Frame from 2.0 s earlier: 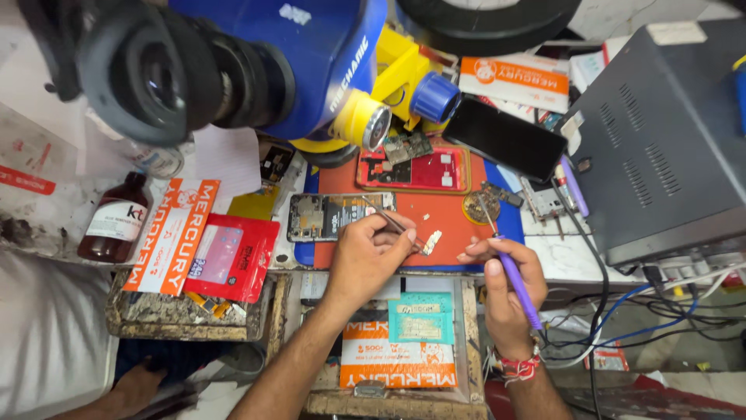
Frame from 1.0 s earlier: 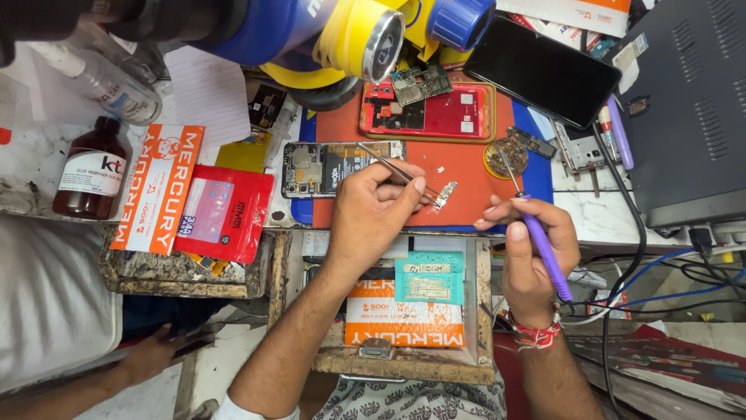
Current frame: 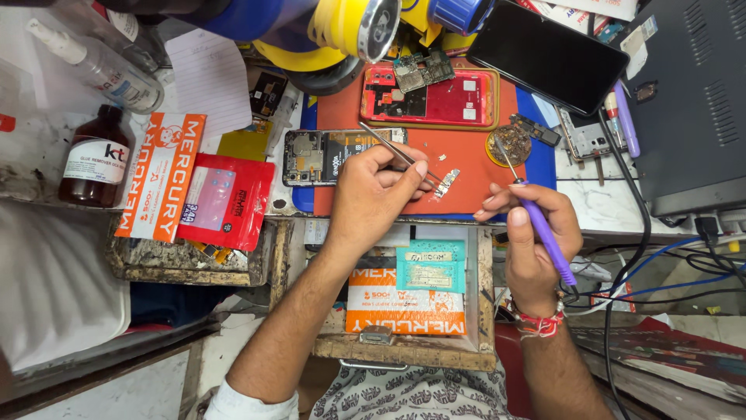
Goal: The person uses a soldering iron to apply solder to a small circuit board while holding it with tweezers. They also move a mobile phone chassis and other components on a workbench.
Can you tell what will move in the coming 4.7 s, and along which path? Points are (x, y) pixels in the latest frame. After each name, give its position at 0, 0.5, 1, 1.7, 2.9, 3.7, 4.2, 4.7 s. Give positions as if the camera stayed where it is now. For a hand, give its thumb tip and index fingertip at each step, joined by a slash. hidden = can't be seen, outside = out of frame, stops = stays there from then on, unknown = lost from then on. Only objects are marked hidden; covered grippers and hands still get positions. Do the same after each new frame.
purple soldering iron: (535, 215) (535, 214) (477, 192) (502, 194) (524, 210) (519, 212) (517, 216) (517, 218)
right hand: (516, 209)/(517, 189) (516, 212)/(518, 191) (436, 201)/(463, 163) (454, 203)/(482, 164) (497, 201)/(497, 190) (491, 202)/(494, 192) (492, 209)/(492, 194) (494, 211)/(493, 196)

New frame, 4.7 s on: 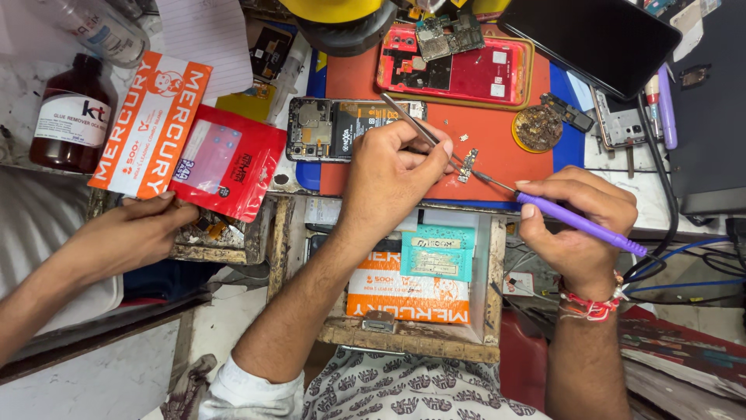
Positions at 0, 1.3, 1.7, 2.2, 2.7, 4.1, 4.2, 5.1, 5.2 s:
purple soldering iron: (552, 209) (553, 206) (624, 179) (596, 159) (532, 155) (572, 184) (573, 200) (562, 201) (563, 202)
right hand: (527, 200)/(527, 183) (527, 198)/(528, 184) (608, 157)/(617, 147) (570, 146)/(574, 144) (507, 145)/(509, 134) (544, 165)/(545, 164) (547, 184)/(547, 183) (531, 189)/(534, 183) (531, 189)/(536, 184)

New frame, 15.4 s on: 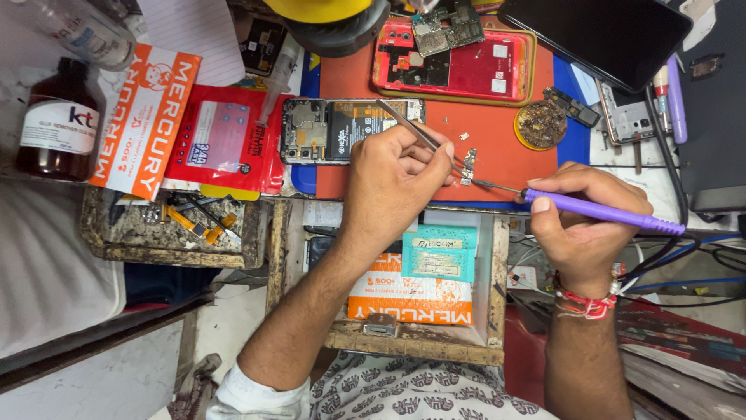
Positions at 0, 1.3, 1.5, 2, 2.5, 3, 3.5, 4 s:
purple soldering iron: (570, 203) (568, 202) (568, 202) (569, 205) (566, 205) (576, 188) (497, 185) (490, 160)
metal tweezers: (421, 133) (418, 135) (418, 136) (420, 138) (420, 138) (416, 136) (403, 131) (383, 130)
small narrow circuit board: (469, 167) (469, 164) (469, 165) (470, 165) (469, 166) (465, 166) (466, 168) (449, 157)
left hand: (449, 149)/(446, 146) (447, 148)/(447, 145) (447, 149)/(447, 148) (449, 154)/(447, 148) (449, 153)/(446, 148) (446, 151)/(443, 148) (431, 138)/(430, 133) (415, 134)/(415, 126)
right hand: (535, 192)/(539, 189) (535, 193)/(538, 188) (535, 192)/(538, 187) (536, 194)/(537, 189) (534, 194)/(536, 189) (559, 173)/(555, 155) (454, 187)/(476, 150) (469, 174)/(471, 121)

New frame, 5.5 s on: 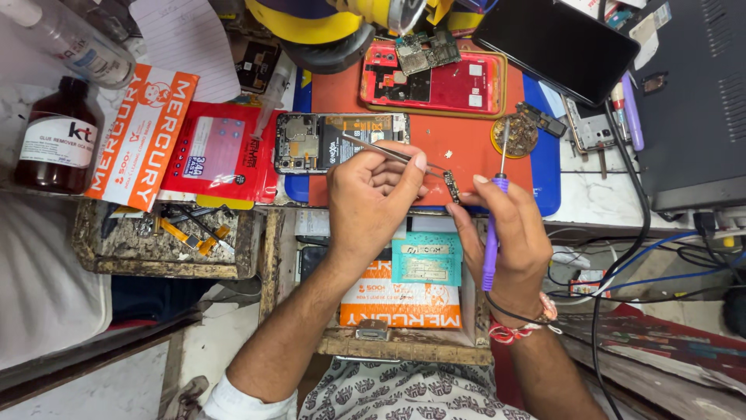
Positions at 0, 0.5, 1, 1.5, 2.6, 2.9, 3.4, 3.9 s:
purple soldering iron: (495, 215) (535, 208) (550, 195) (551, 191) (539, 205) stops
metal tweezers: (392, 154) (399, 155) (398, 151) (399, 153) (412, 148) (412, 145) (410, 151) (407, 154)
left hand: (419, 160)/(419, 156) (424, 162)/(426, 157) (426, 160)/(425, 158) (426, 159)/(428, 157) (432, 149)/(432, 150) (433, 150)/(432, 152) (434, 157)/(431, 158) (435, 159)/(432, 158)
right hand: (453, 206)/(479, 177) (498, 199)/(509, 180) (534, 185)/(524, 175) (536, 189)/(550, 161) (516, 193)/(509, 168) (520, 190)/(523, 162) (520, 198)/(525, 180) (515, 195)/(522, 183)

